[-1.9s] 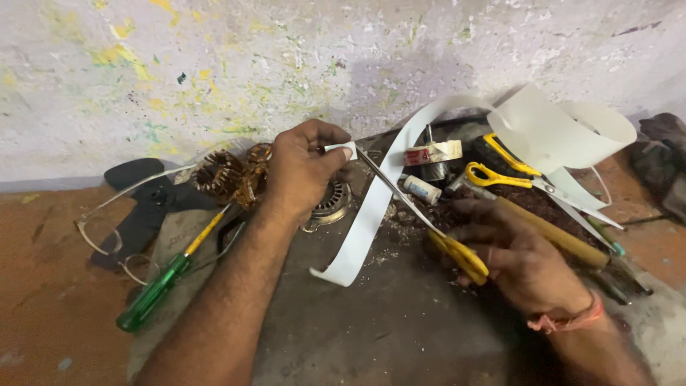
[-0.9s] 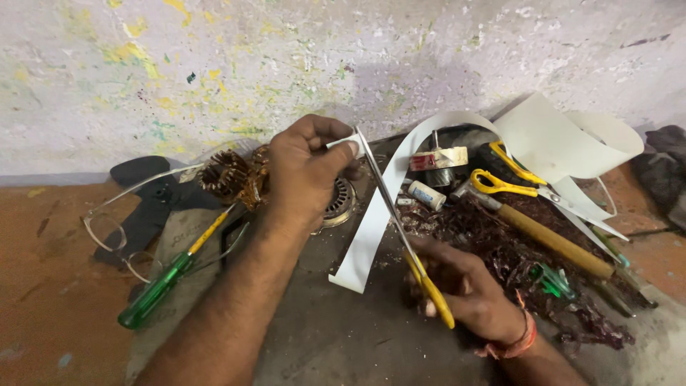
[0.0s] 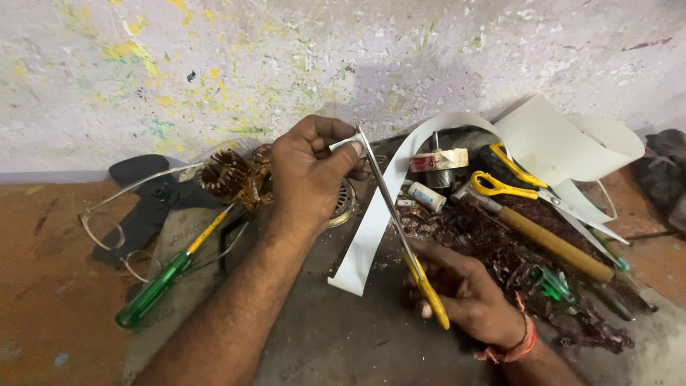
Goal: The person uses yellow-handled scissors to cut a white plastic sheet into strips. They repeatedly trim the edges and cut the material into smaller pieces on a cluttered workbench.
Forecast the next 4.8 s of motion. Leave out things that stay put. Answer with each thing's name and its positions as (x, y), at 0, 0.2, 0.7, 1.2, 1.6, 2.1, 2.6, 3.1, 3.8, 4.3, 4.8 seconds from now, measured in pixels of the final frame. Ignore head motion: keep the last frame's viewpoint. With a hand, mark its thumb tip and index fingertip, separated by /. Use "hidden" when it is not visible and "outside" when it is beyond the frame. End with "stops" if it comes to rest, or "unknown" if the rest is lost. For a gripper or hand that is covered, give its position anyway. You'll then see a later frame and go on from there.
yellow-handled scissors: (402, 236) (402, 236) (402, 236) (424, 235) (458, 240) (451, 295) stops
long white plastic strip: (401, 160) (401, 160) (401, 160) (401, 160) (401, 160) (401, 160) (402, 164) outside (412, 132) (349, 127) (353, 132)
small white plastic piece: (348, 144) (349, 144) (348, 144) (348, 141) (377, 174) (404, 206) (414, 237) (424, 269) (432, 144) (376, 169) (385, 179)
left hand: (355, 145)/(352, 135) (355, 145)/(352, 135) (355, 144)/(353, 135) (353, 141)/(349, 133) (369, 173)/(374, 161) (394, 202)/(396, 193) (364, 305)/(370, 249) (222, 126)/(217, 113) (391, 193)/(394, 188) (360, 157)/(366, 153) (366, 180)/(369, 164)
right hand: (420, 313)/(408, 243) (420, 312)/(406, 244) (420, 305)/(407, 244) (428, 294)/(427, 235) (472, 299)/(485, 276) (443, 257)/(451, 234) (428, 244)/(437, 243) (426, 280)/(432, 277) (435, 151)/(439, 147) (402, 167)/(390, 154) (406, 180)/(398, 163)

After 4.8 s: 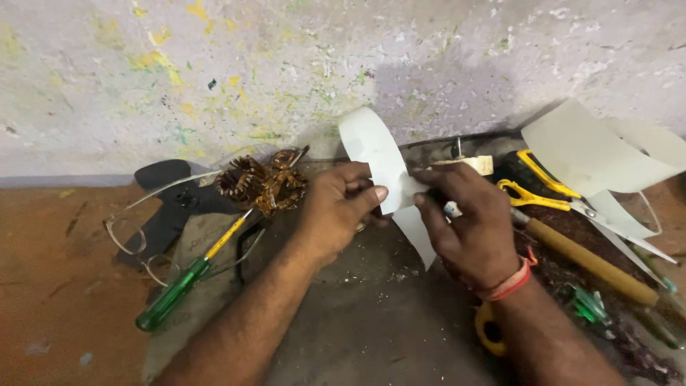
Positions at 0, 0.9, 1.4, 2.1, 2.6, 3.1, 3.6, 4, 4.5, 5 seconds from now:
yellow-handled scissors: (488, 316) (488, 316) (488, 316) (488, 316) (488, 316) (470, 267) (487, 261) (430, 271) (419, 266) (419, 266)
long white plastic strip: (371, 142) (371, 143) (372, 143) (373, 145) (372, 146) (363, 150) (355, 147) (346, 135) (356, 136) (358, 135)
small white plastic piece: (403, 192) (395, 203) (396, 200) (393, 205) (395, 210) (392, 210) (376, 198) (364, 185) (374, 188) (376, 188)
left hand: (384, 192)/(387, 174) (383, 199)/(386, 173) (380, 197)/(381, 171) (382, 195)/(387, 178) (392, 202)/(396, 195) (388, 205)/(391, 199) (374, 189)/(378, 189) (364, 174)/(368, 170) (375, 177)/(377, 176) (378, 177)/(380, 177)
right hand: (425, 194)/(417, 176) (404, 199)/(411, 194) (418, 193)/(419, 186) (408, 205)/(406, 206) (404, 206)/(405, 206) (490, 326)/(497, 301) (517, 340)/(501, 263) (465, 357)/(432, 262) (444, 338)/(420, 265) (444, 342)/(421, 266)

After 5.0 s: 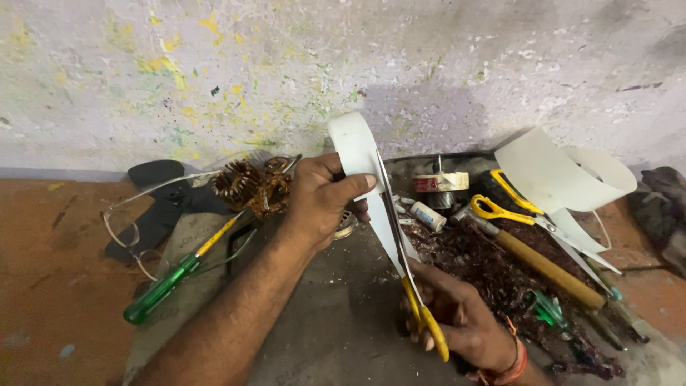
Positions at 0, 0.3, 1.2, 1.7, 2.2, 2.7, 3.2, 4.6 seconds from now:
long white plastic strip: (354, 142) (354, 142) (360, 145) (359, 138) (357, 134) (357, 130) (355, 135) (368, 143)
left hand: (371, 180)/(372, 180) (372, 180)/(373, 181) (370, 183)/(373, 175) (362, 162)/(367, 156) (367, 164)/(368, 159) (368, 165)/(370, 158) (365, 166)/(369, 160) (378, 179)/(381, 174)
right hand: (424, 331)/(405, 265) (422, 332)/(404, 265) (420, 336)/(407, 266) (423, 331)/(410, 268) (434, 338)/(410, 268) (442, 336)/(411, 272) (449, 331)/(406, 273) (428, 332)/(413, 269)

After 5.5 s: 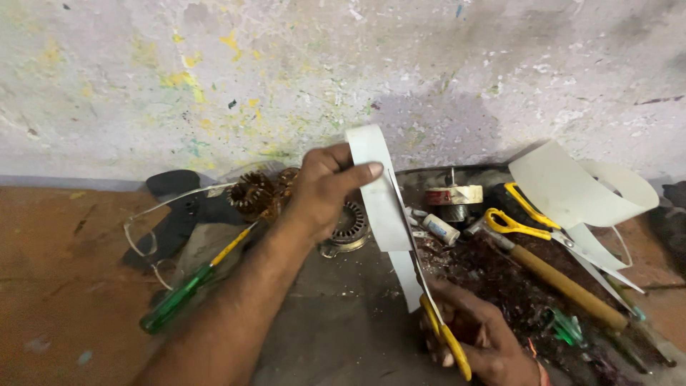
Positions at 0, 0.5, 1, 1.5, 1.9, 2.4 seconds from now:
left hand: (377, 173)/(383, 168) (370, 166)/(375, 170) (360, 179)/(364, 176) (368, 178)/(374, 178) (374, 177)/(377, 179) (376, 171)/(380, 176)
right hand: (444, 348)/(433, 286) (446, 347)/(430, 288) (447, 350)/(430, 290) (449, 352)/(431, 290) (456, 355)/(428, 289) (458, 356)/(427, 286)

